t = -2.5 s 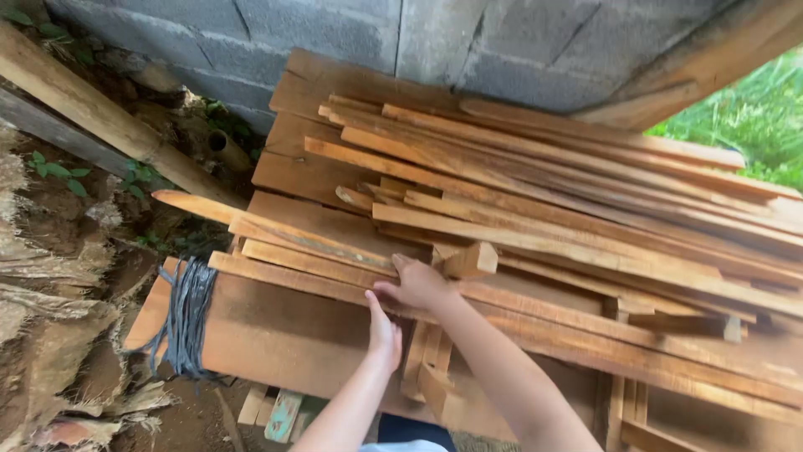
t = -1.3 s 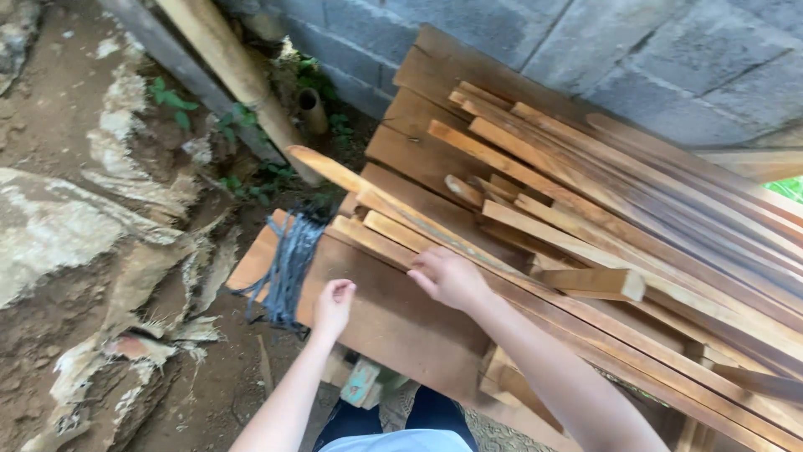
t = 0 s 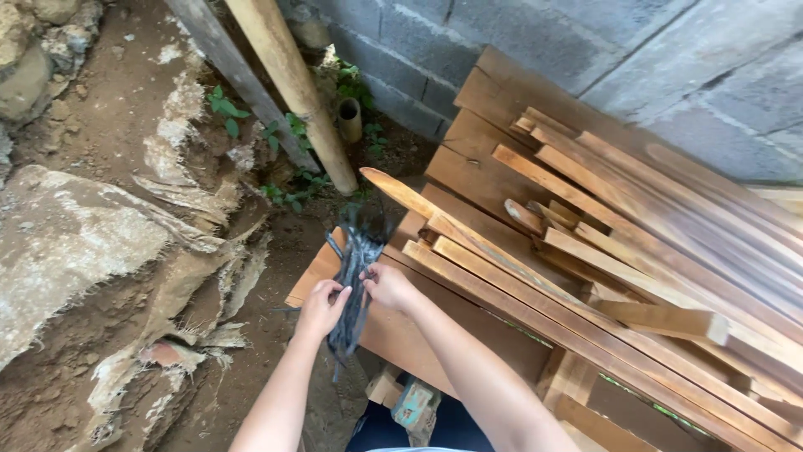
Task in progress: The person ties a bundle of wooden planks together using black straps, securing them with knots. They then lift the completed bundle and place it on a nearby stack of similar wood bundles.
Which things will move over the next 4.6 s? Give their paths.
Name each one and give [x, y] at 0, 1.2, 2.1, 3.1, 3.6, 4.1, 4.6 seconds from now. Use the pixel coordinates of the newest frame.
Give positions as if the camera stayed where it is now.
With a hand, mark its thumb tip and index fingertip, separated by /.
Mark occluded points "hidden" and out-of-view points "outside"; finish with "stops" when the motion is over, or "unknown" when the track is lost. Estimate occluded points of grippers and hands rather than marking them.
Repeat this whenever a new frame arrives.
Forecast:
bundle of wooden planks: [621, 354] [620, 375] [643, 393] stops
black strap: [355, 291] [506, 279] [503, 405] [519, 342] [522, 312] [547, 320] [553, 328]
left hand: [349, 291]/[343, 292] [453, 313]/[479, 310] [490, 370]/[483, 349] [493, 370]/[499, 374] [533, 381]/[530, 371] [578, 321]/[572, 322] [558, 319]/[553, 312]
right hand: [362, 286]/[364, 283] [523, 272]/[513, 283] [602, 368]/[578, 331] [573, 330]/[578, 325] [567, 308]/[563, 306] [557, 330]/[556, 330] [559, 314]/[555, 325]

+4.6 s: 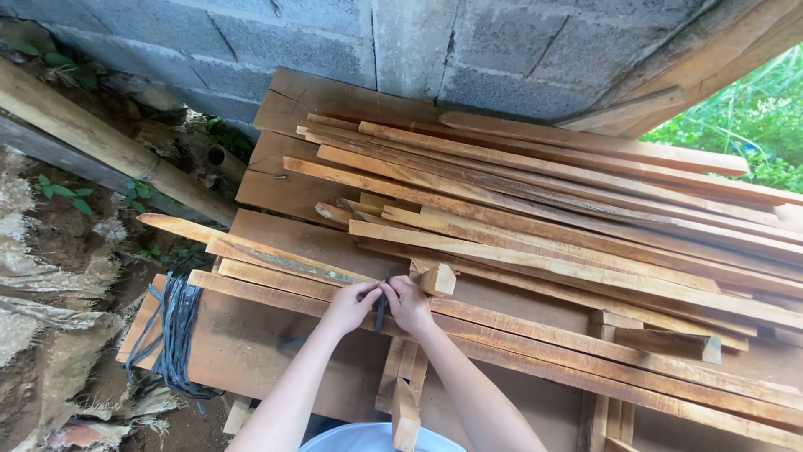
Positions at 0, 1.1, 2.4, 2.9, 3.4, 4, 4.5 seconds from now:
left hand: [378, 291]/[380, 286] [382, 304]/[381, 306] [382, 283]/[378, 290] [390, 307]/[394, 324] [391, 315]/[389, 334] [395, 318]/[393, 336] [391, 315]/[390, 322]
right hand: [382, 286]/[386, 297] [394, 305]/[388, 308] [391, 264]/[384, 277] [397, 272]/[396, 280] [396, 268]/[403, 278] [384, 281]/[391, 287] [392, 278]/[386, 290]

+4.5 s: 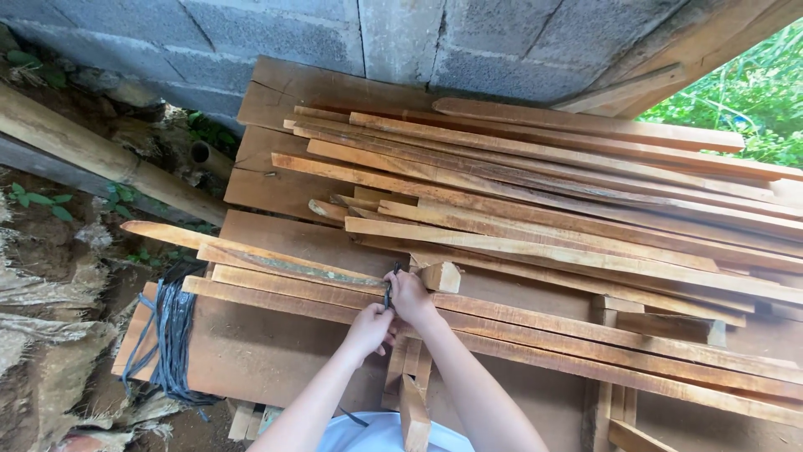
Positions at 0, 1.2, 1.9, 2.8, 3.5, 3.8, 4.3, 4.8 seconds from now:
black strap: [389, 296] [389, 298] [393, 301] [392, 291] [390, 290] [389, 291] [390, 313] [391, 313]
left hand: [393, 312]/[392, 319] [390, 288]/[392, 300] [393, 290]/[397, 303] [386, 281]/[405, 293] [390, 286]/[389, 299] [391, 289]/[392, 305] stops
right hand: [391, 274]/[387, 286] [391, 279]/[388, 283] [398, 264]/[402, 271] [400, 265]/[401, 272] [396, 245]/[393, 250] [393, 246]/[388, 252] [390, 254]/[398, 262] [392, 268]/[388, 274]

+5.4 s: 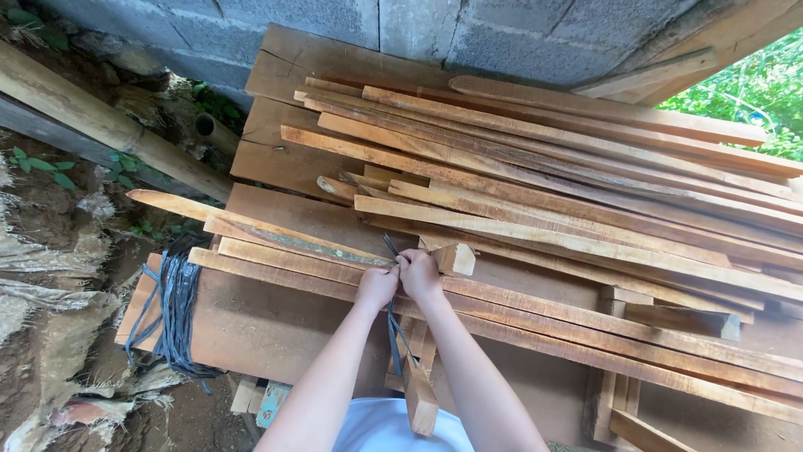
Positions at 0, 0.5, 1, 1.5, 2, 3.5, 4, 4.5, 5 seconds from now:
black strap: [391, 295] [393, 291] [393, 277] [389, 258] [397, 260] [399, 254] [401, 256] [400, 254] [400, 264]
left hand: [397, 270]/[400, 284] [386, 272]/[393, 286] [406, 208]/[398, 218] [385, 266]/[386, 243] [392, 262]/[390, 262] [398, 247]/[393, 250] [395, 237]/[397, 242] [398, 231]/[400, 245] [401, 227]/[403, 240]
right hand: [400, 259]/[397, 259] [398, 253]/[396, 253] [388, 259]/[389, 258] [398, 252]/[391, 261] [398, 253]/[395, 254] [400, 263]/[407, 267] [400, 288]/[407, 291] [412, 266]/[399, 267] [395, 291]/[388, 295]

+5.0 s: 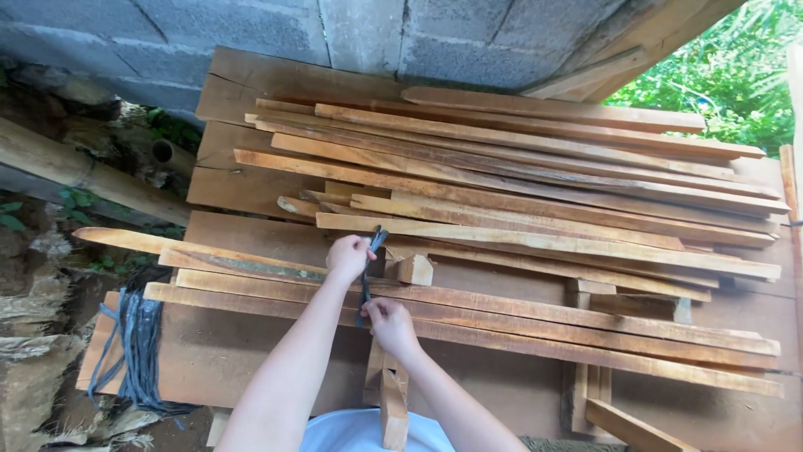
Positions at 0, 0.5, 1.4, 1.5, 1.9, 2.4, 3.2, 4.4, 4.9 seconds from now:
black strap: [366, 282] [363, 274] [370, 280] [370, 282] [369, 280] [360, 300] stops
black strap: hidden hidden hidden hidden hidden hidden hidden [180, 342] [297, 328]
left hand: [368, 241]/[372, 253] [360, 247]/[356, 252] [370, 278]/[367, 279] [370, 279]/[366, 282] [369, 280]/[365, 284] [361, 307]/[354, 282] [306, 331]/[311, 325] [171, 363]/[176, 349] [232, 340]/[239, 333]
right hand: [368, 307]/[361, 313] [360, 263]/[357, 266] [371, 252]/[362, 259] [369, 251]/[360, 259] [371, 250]/[363, 257] [370, 308]/[373, 277] [330, 288]/[329, 269] [180, 344]/[181, 331] [271, 310]/[266, 303]

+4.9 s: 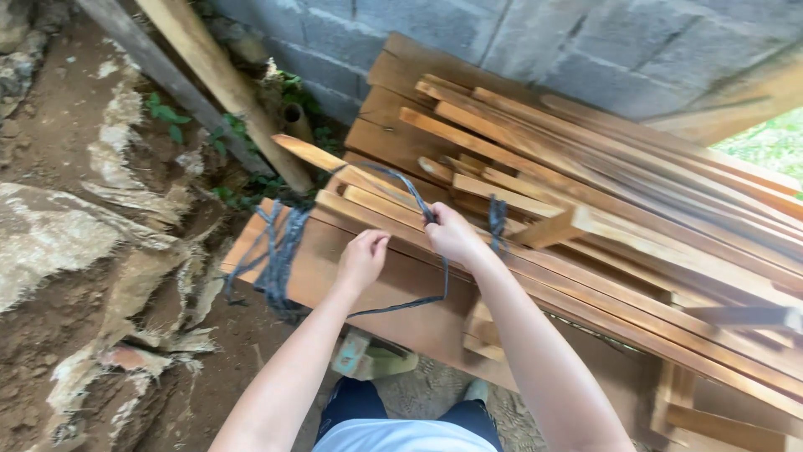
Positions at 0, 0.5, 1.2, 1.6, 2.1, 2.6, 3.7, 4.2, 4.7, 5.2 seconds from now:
bundle of wooden planks: [558, 289] [558, 289] [550, 313] [548, 317] [553, 317] [573, 317] [573, 317] [573, 317] [570, 317] [562, 315]
black strap: [442, 251] [651, 351] [643, 349] [641, 346] [638, 339] [631, 359] [570, 394] [574, 406] [633, 400] [621, 383]
left hand: [385, 243]/[390, 240] [640, 337]/[633, 318] [585, 368]/[611, 313] [579, 369]/[604, 318] [574, 366]/[609, 326] [622, 326]/[604, 317] [615, 313]/[604, 309] [605, 330]/[600, 338] [643, 337]/[639, 328] [638, 342]/[636, 329]
right hand: [428, 228]/[422, 223] [644, 349]/[640, 342] [641, 359]/[639, 358] [638, 352]/[639, 353] [635, 350]/[638, 353] [629, 372]/[630, 381] [575, 377]/[560, 378] [566, 377]/[557, 379] [645, 372]/[619, 393] [642, 368]/[602, 384]

